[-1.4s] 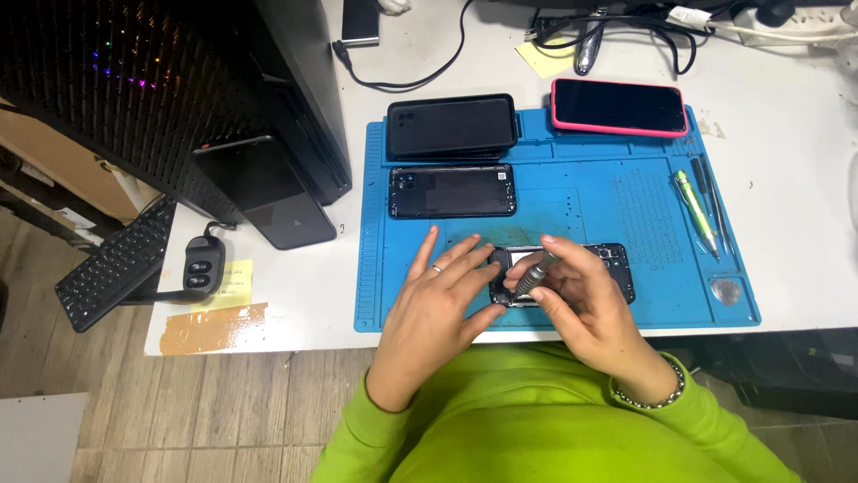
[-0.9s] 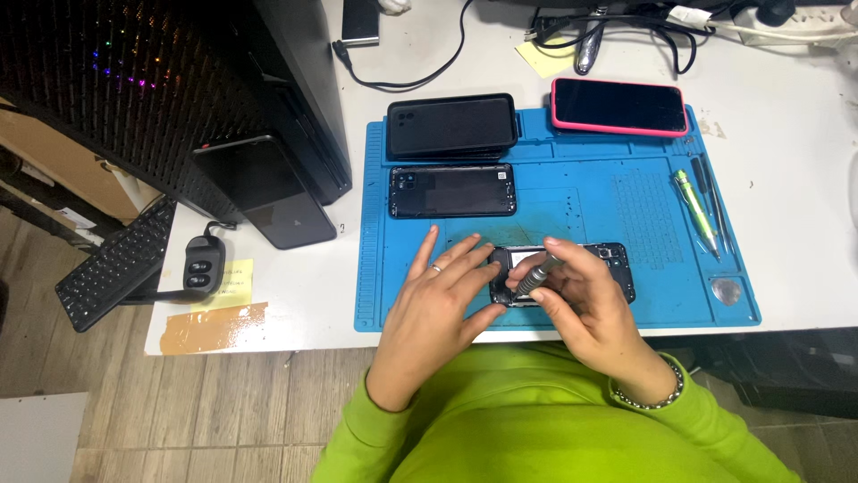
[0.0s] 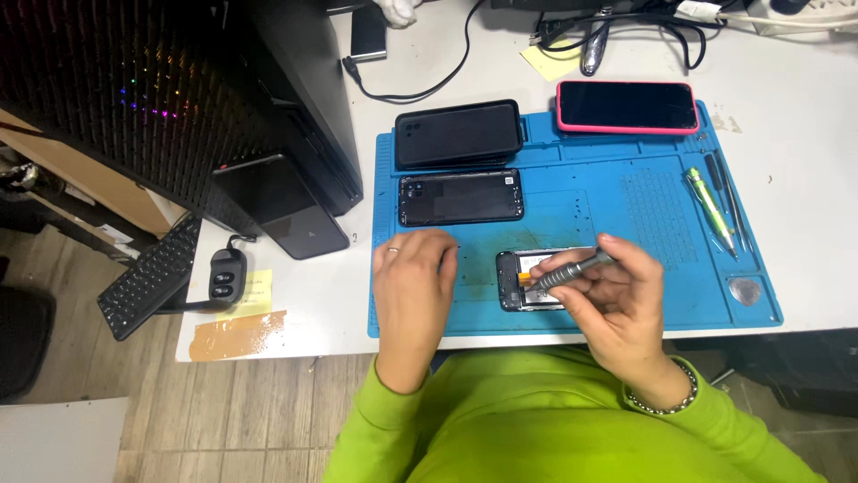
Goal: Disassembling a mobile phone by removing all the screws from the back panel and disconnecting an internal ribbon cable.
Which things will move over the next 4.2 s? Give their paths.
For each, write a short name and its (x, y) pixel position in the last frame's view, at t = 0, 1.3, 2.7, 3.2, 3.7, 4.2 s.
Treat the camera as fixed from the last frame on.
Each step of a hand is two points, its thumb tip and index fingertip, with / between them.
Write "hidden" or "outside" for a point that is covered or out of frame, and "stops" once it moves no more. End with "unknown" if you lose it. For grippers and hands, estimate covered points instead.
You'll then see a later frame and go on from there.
gray metal precision screwdriver: (564, 274) (530, 278) (513, 279) (510, 276) (512, 285) (516, 273)
left hand: (450, 253)/(454, 249) (498, 308)/(492, 277) (497, 307)/(497, 284) stops
right hand: (560, 293)/(606, 233) (527, 297)/(545, 237) (515, 294)/(506, 240) (504, 303)/(509, 236) (515, 297)/(505, 246) (515, 297)/(524, 237)

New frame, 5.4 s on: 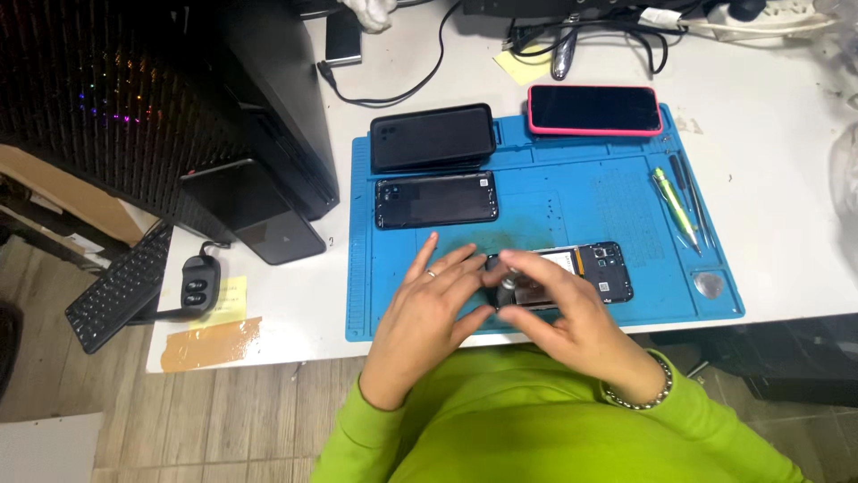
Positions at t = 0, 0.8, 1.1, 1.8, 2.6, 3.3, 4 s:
gray metal precision screwdriver: (508, 286) (508, 284) (523, 273) (518, 278) (509, 291) (506, 293) (512, 284)
left hand: (494, 312)/(490, 282) (485, 302)/(494, 285) (478, 296)/(494, 287) (490, 302)/(494, 295) (487, 306)/(487, 303) stops
right hand: (503, 313)/(500, 250) (498, 308)/(497, 255) (519, 291)/(528, 227) (518, 297)/(522, 237) (515, 297)/(502, 254) (510, 308)/(496, 257) (516, 300)/(510, 253)

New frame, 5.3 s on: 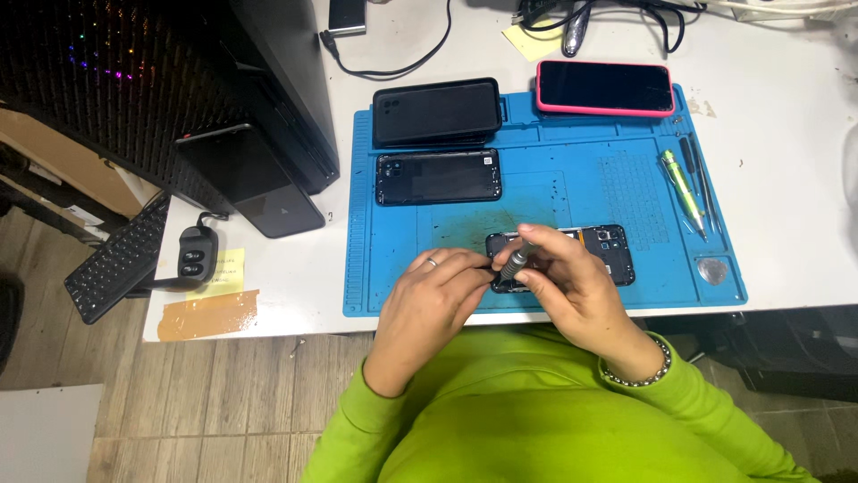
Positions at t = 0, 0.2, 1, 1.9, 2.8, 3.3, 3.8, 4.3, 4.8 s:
gray metal precision screwdriver: (513, 264) (514, 263) (512, 260) (520, 254) (563, 234) stops
left hand: (484, 285)/(487, 282) (485, 285)/(488, 282) (485, 286)/(488, 283) (485, 282)/(490, 278) (508, 287)/(507, 283) (512, 290)/(516, 279) (504, 290)/(509, 280) (455, 249)/(453, 250) (479, 259)/(477, 260)
right hand: (520, 276)/(517, 227) (518, 275)/(516, 225) (514, 278)/(518, 220) (517, 276)/(528, 212) (546, 259)/(598, 187) (549, 257)/(605, 185) stops

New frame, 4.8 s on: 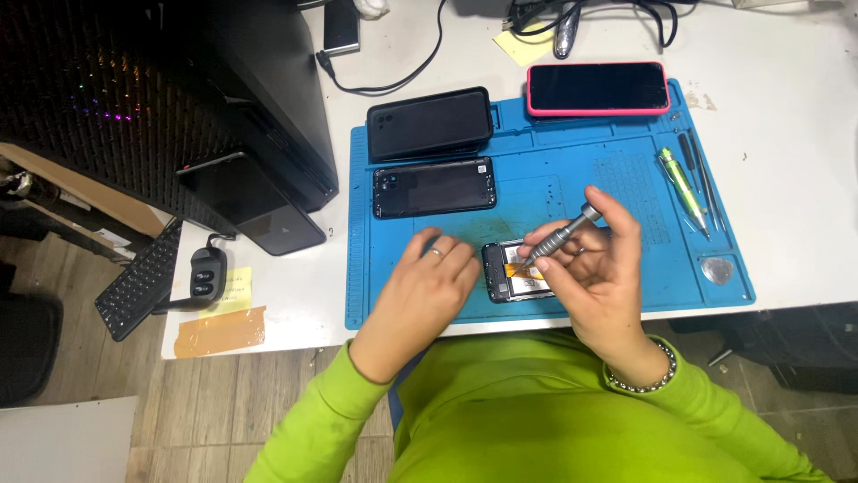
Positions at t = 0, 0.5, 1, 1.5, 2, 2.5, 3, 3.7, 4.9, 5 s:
gray metal precision screwdriver: (555, 240) (556, 238) (562, 237) (562, 237) (578, 238) (598, 283) (597, 311) (568, 263) (575, 252) (573, 252)
left hand: (473, 269)/(472, 269) (466, 268)/(462, 268) (423, 235)/(428, 232) (427, 228)/(430, 229) (502, 310)/(503, 237) (506, 310)/(487, 213) (502, 306)/(492, 237) (502, 311)/(504, 229) (511, 273)/(525, 245) (510, 275)/(524, 245)
right hand: (540, 263)/(593, 189) (541, 264)/(593, 189) (545, 263)/(598, 188) (545, 262)/(599, 186) (560, 255)/(629, 190) (577, 278)/(632, 235) (573, 307)/(608, 284) (549, 278)/(620, 218) (558, 263)/(633, 226) (557, 263)/(629, 229)

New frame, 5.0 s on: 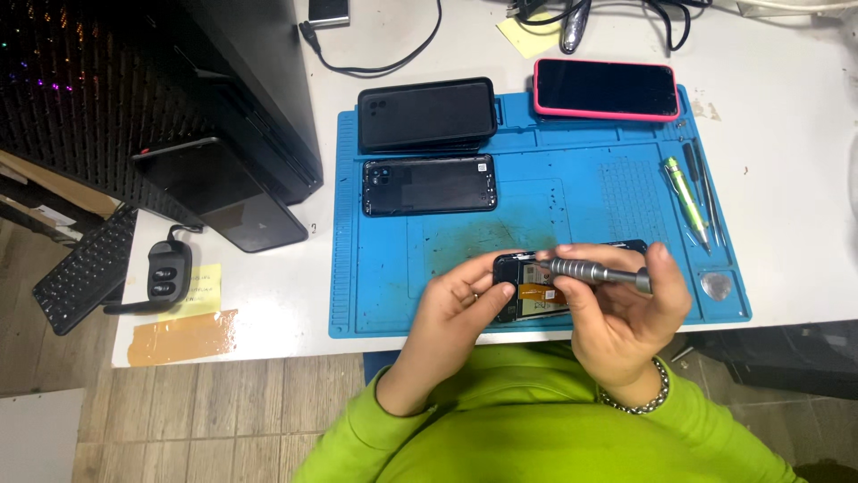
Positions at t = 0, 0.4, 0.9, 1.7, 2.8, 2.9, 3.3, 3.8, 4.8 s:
gray metal precision screwdriver: (589, 271) (585, 275) (566, 273) (569, 261) (564, 262) (565, 266) (559, 252) (551, 240) (535, 232)
left hand: (514, 288)/(528, 255) (513, 289)/(527, 256) (512, 289)/(523, 255) (508, 289)/(523, 256) (506, 288)/(519, 252) (507, 290)/(519, 252) (507, 285)/(521, 253) (509, 284)/(521, 255) (509, 287)/(486, 240)
right hand: (565, 279)/(658, 252) (564, 283)/(655, 261) (548, 280)/(619, 258) (550, 271)/(623, 227) (558, 270)/(608, 235) (546, 284)/(613, 242) (567, 260)/(596, 211) (567, 249)/(573, 191) (523, 251)/(541, 181)

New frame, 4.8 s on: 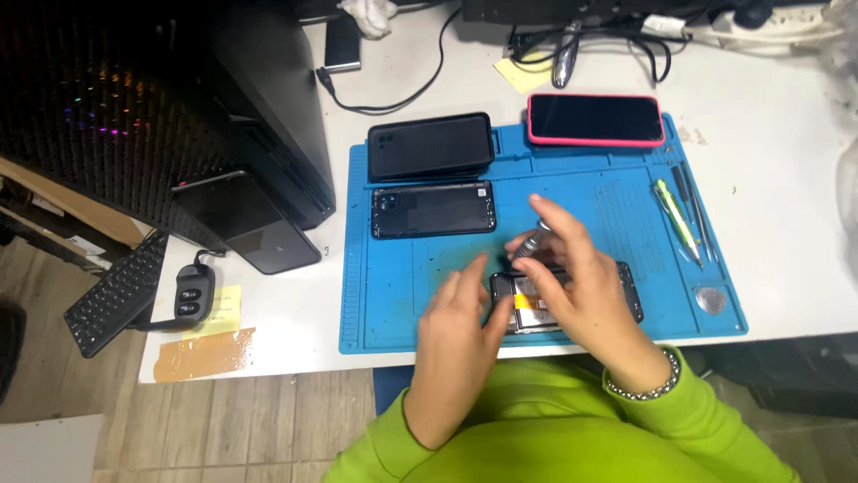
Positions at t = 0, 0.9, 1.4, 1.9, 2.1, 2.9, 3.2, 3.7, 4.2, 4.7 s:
gray metal precision screwdriver: (530, 247) (522, 241) (531, 238) (533, 248) (527, 260) (557, 249) (607, 260) (575, 358) (566, 357) (562, 347)
left hand: (509, 301)/(486, 257) (530, 335)/(496, 274) (528, 332)/(496, 272) (500, 303)/(487, 272) (495, 302)/(489, 282) (430, 255)/(435, 245) (471, 304)/(465, 264) (507, 331)/(513, 280) stops
right hand: (519, 265)/(533, 201) (509, 261)/(516, 204) (534, 251)/(537, 195) (532, 266)/(548, 206) (528, 279)/(540, 223) (551, 268)/(581, 208) (594, 279)/(650, 218) (548, 370)/(558, 351) (544, 367)/(554, 353) (530, 362)/(540, 332)

